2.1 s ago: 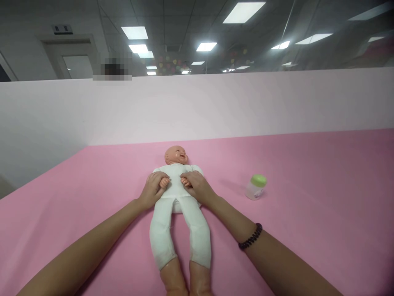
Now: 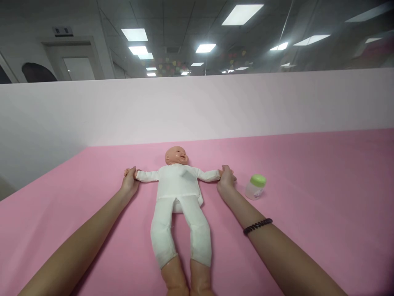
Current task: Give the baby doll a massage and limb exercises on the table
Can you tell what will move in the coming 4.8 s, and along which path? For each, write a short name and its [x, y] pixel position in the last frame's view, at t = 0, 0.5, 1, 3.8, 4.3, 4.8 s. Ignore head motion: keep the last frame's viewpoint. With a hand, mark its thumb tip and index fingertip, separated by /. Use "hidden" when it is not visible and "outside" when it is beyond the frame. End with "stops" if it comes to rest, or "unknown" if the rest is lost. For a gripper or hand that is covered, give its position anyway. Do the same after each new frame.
right hand: [223, 167]/[230, 172] [218, 166]/[222, 167] [224, 170]/[227, 168] unknown

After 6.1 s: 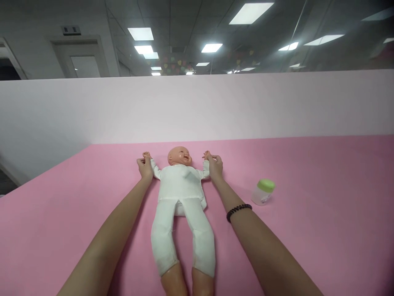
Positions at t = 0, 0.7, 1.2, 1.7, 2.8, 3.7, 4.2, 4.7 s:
left hand: [148, 156]/[145, 160] [159, 162]/[154, 166] [147, 171]/[145, 167] [144, 203]/[141, 205] [161, 160]/[159, 162] [151, 193]/[149, 196] [151, 191]/[149, 191] [159, 151]/[156, 149]
right hand: [207, 153]/[209, 158] [204, 162]/[205, 166] [217, 167]/[216, 159] [222, 205]/[220, 205] [203, 158]/[204, 161] [221, 205]/[212, 201] [216, 199]/[215, 186] [204, 150]/[207, 148]

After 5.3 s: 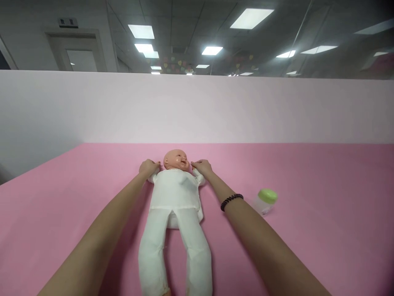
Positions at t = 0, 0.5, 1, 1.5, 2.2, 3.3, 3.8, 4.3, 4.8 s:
baby doll with white cloth body: [174, 203] [174, 203] [174, 202] [174, 201] [174, 200] [173, 196] [174, 194] [175, 201] [175, 202]
left hand: [160, 163]/[157, 169] [145, 173]/[140, 165] [140, 210]/[144, 207] [150, 163]/[144, 158] [157, 163]/[155, 166] [138, 175]/[130, 168] [143, 265]/[148, 234] outside/[160, 285] outside
right hand: [191, 164]/[194, 167] [207, 173]/[209, 159] [219, 219]/[212, 208] [205, 162]/[208, 158] [197, 164]/[198, 167] [232, 177]/[225, 174] stops

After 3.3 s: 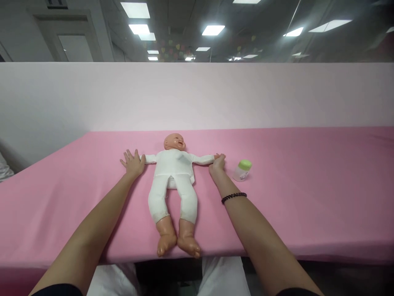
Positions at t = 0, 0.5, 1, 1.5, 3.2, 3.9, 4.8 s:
left hand: [143, 155]/[136, 151] [152, 211]/[154, 195] [176, 242]/[164, 216] [137, 229]/[128, 219] [141, 245]/[134, 233] [162, 173]/[159, 167] [142, 245]/[138, 234]
right hand: [222, 155]/[216, 153] [221, 156]/[217, 155] [221, 156]/[217, 155] [221, 156]/[217, 155] [219, 154]/[219, 151] [175, 160]/[171, 152] [218, 153]/[219, 152]

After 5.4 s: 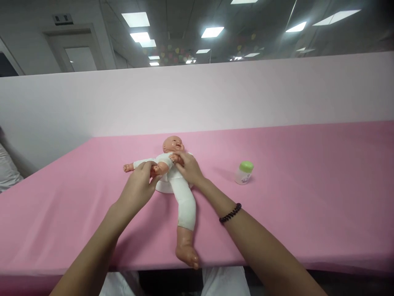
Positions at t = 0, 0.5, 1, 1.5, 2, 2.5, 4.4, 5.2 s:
left hand: [159, 173]/[158, 172] [147, 193]/[143, 185] [134, 244]/[130, 233] [145, 185]/[144, 177] [156, 177]/[154, 172] [132, 248]/[128, 235] [133, 247]/[130, 232] [156, 182]/[153, 174]
right hand: [176, 161]/[172, 153] [192, 146]/[194, 141] [216, 156]/[219, 155] [187, 150]/[188, 144] [178, 159]/[176, 151] [217, 155]/[219, 155] [216, 152]/[219, 152] [177, 158]/[176, 150]

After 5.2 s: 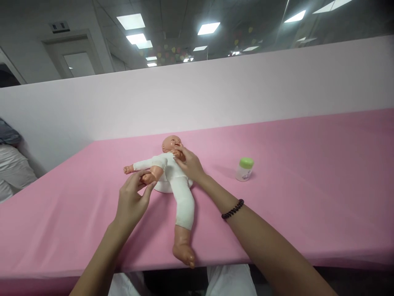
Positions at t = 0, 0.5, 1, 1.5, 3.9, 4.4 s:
baby doll with white cloth body: [174, 174] [171, 174] [173, 174] [174, 174] [168, 174] [165, 174]
left hand: [154, 183]/[151, 175] [133, 252]/[130, 237] [140, 197]/[136, 187] [152, 183]/[150, 177] [135, 156]/[133, 157] [157, 168]/[159, 161]
right hand: [176, 157]/[174, 150] [214, 149]/[217, 149] [191, 142]/[194, 137] [178, 154]/[178, 147] [207, 246]/[213, 229] [169, 191]/[161, 179]

